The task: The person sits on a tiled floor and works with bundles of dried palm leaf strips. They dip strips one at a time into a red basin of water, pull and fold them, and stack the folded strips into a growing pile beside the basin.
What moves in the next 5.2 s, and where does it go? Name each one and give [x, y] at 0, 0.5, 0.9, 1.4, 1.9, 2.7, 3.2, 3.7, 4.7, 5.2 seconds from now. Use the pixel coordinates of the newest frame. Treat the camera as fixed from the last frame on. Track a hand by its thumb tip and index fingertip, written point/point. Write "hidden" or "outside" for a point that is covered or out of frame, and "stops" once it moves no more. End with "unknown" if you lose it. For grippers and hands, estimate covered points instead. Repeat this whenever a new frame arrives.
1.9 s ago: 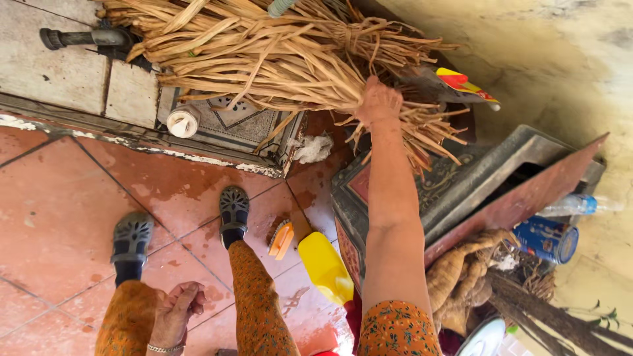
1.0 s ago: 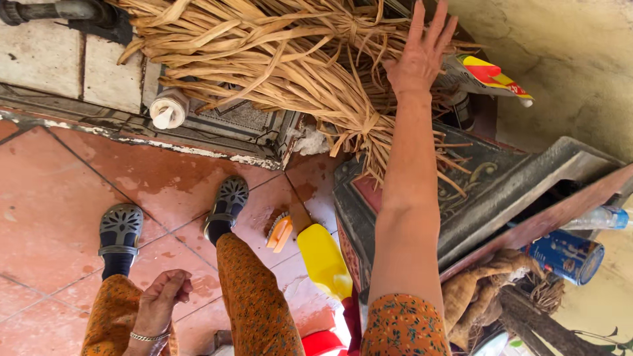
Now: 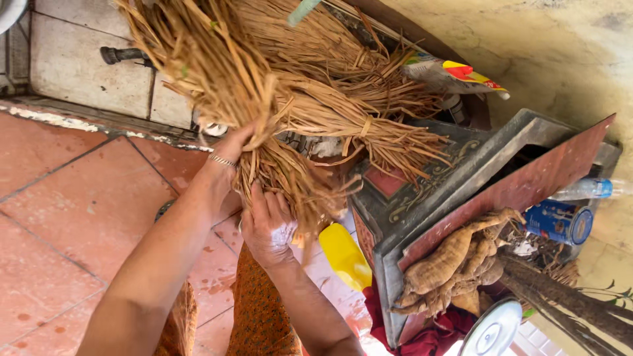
large bundle of dried palm strips: [228, 84] [125, 96] [122, 183] [152, 321] outside outside outside outside outside outside
left hand: [262, 118]/[271, 125] [113, 139]/[99, 96] outside outside outside outside outside [374, 352]/outside unknown
right hand: [250, 204]/[256, 177] [203, 286]/[206, 263] [198, 231]/[149, 188] [232, 283]/[206, 241] outside/[256, 350] outside outside outside outside outside

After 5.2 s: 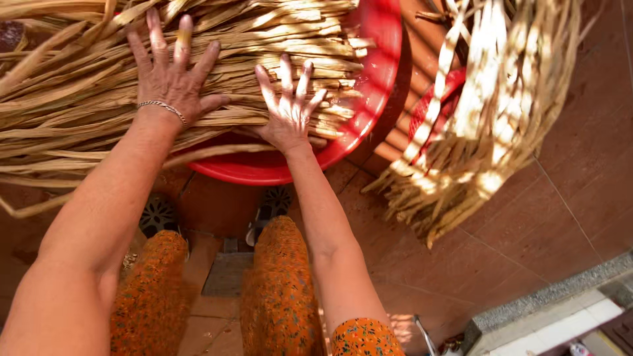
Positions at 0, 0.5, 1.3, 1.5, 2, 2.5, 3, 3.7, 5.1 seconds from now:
large bundle of dried palm strips: [158, 84] [161, 46] outside outside outside [116, 101] [127, 126] [136, 91] [142, 115]
palm strip used as a tie: hidden hidden outside outside outside outside [90, 62] [192, 74] [124, 63]
left hand: [238, 99]/[226, 29] [256, 39]/outside [124, 8]/[131, 1] outside outside outside [52, 105]/outside outside outside
right hand: [247, 122]/[254, 59] [274, 90]/[269, 53] [295, 54]/[283, 21] [285, 66]/[282, 35] [291, 86]/[297, 40] outside [47, 26]/outside [214, 12]/[227, 14] [126, 29]/[123, 20]

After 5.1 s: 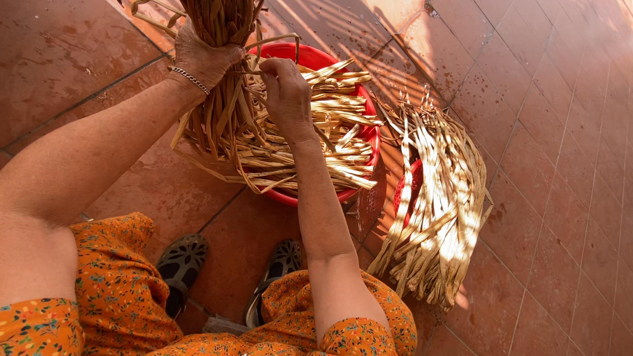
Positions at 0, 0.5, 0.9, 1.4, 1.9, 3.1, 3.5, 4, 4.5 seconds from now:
large bundle of dried palm strips: [237, 114] [233, 115] [236, 112] [240, 122] [245, 125] [263, 129] [258, 121] [265, 135] [276, 143]
palm strip used as a tie: [259, 69] [261, 67] [274, 70] hidden hidden hidden hidden hidden hidden
left hand: [255, 40]/[249, 14] [257, 48]/[254, 12] [194, 27]/[187, 11] [137, 87]/[133, 73] [172, 140]/[164, 106] [280, 163]/[307, 146] [290, 140]/[292, 124] [287, 173]/[301, 147] [308, 155]/[306, 154]
right hand: [260, 66]/[263, 60] [265, 67]/[272, 71] [301, 81]/[310, 87] [218, 201]/[236, 137] [285, 173]/[293, 132] [290, 183]/[311, 149] [291, 180]/[298, 156] [334, 180]/[338, 165] [335, 193]/[337, 192]

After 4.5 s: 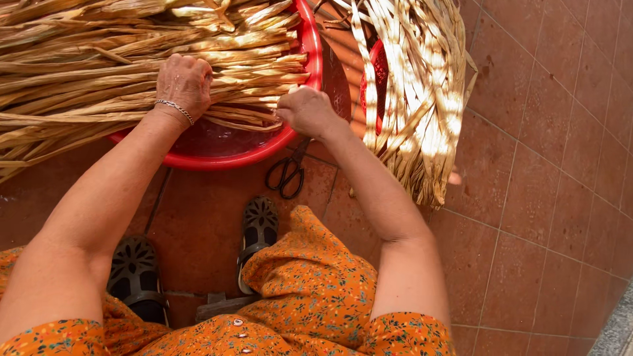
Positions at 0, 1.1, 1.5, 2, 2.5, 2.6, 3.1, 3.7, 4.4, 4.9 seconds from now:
large bundle of dried palm strips: [139, 74] [191, 62] stops
small bunch of palm strips: [247, 114] [206, 152] [223, 137] [255, 145] [266, 136] [275, 140] [260, 146] [224, 140] [286, 135] [296, 134]
left hand: [218, 71]/[215, 70] [290, 106]/[281, 119] [293, 128]/[285, 132] [233, 157]/[223, 158] [165, 147]/[161, 148] [178, 139]/[174, 139] [254, 112]/[249, 112] [312, 111]/[301, 116] [237, 156]/[231, 156] [184, 145]/[184, 142]
right hand: [276, 109]/[279, 106] [295, 79]/[288, 80] [352, 72]/[346, 68] [425, 82]/[421, 74] [463, 73]/[456, 69] [441, 76]/[428, 75] [307, 102]/[305, 105] [343, 91]/[333, 88] [456, 97]/[452, 105] [485, 85]/[473, 95]

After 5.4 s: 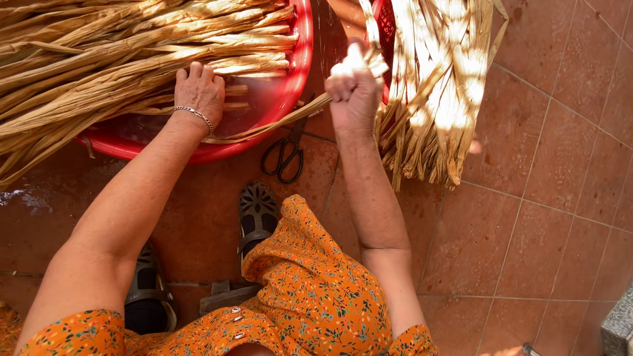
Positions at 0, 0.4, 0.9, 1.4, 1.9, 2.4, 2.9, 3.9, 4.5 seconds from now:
small bunch of palm strips: [267, 129] [244, 125] [275, 100] [264, 103] [294, 87] [282, 101] [273, 100] [246, 129] [257, 86]
left hand: [221, 92]/[221, 80] [276, 72]/[273, 76] [287, 77]/[285, 90] [284, 73]/[280, 79] [289, 93]/[277, 95] [257, 128]/[245, 128] [153, 147]/[150, 148] [238, 76]/[233, 71] [148, 104]/[132, 57]
right hand: [351, 68]/[350, 43] [296, 68]/[288, 54] [294, 70]/[297, 60] [287, 63]/[282, 56] [331, 47]/[323, 48] [385, 25]/[379, 27] [463, 28]/[464, 26] [276, 76]/[281, 69] [408, 56]/[396, 51]

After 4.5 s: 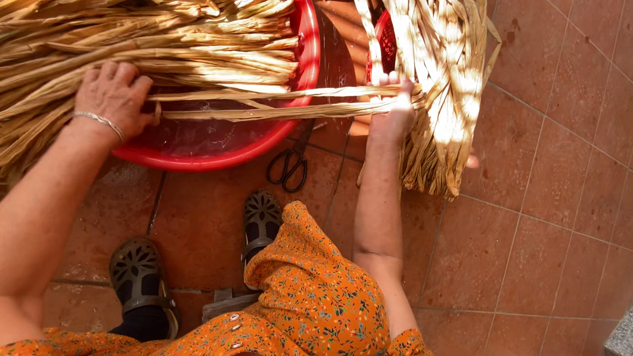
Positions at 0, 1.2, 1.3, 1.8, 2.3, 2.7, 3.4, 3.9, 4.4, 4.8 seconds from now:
small bunch of palm strips: [267, 104] [228, 140] [227, 144] [277, 118] [288, 109] [290, 105] [296, 106] [256, 124] [263, 126] [231, 121]
left hand: [162, 119]/[151, 75] [302, 101]/[292, 108] [302, 107]/[294, 108] [286, 142]/[275, 145] [243, 157]/[233, 154] [196, 160]/[184, 158] [200, 133]/[197, 125] [214, 103]/[215, 101] [268, 80]/[266, 76] [299, 91]/[295, 96]
right hand: [409, 78]/[398, 73] [317, 72]/[309, 68] [327, 68]/[317, 68] [375, 66]/[379, 63] [435, 64]/[432, 59] [469, 69]/[475, 63] [459, 59]/[455, 54] [319, 88]/[312, 83] [312, 89]/[310, 81] [309, 86]/[308, 81]

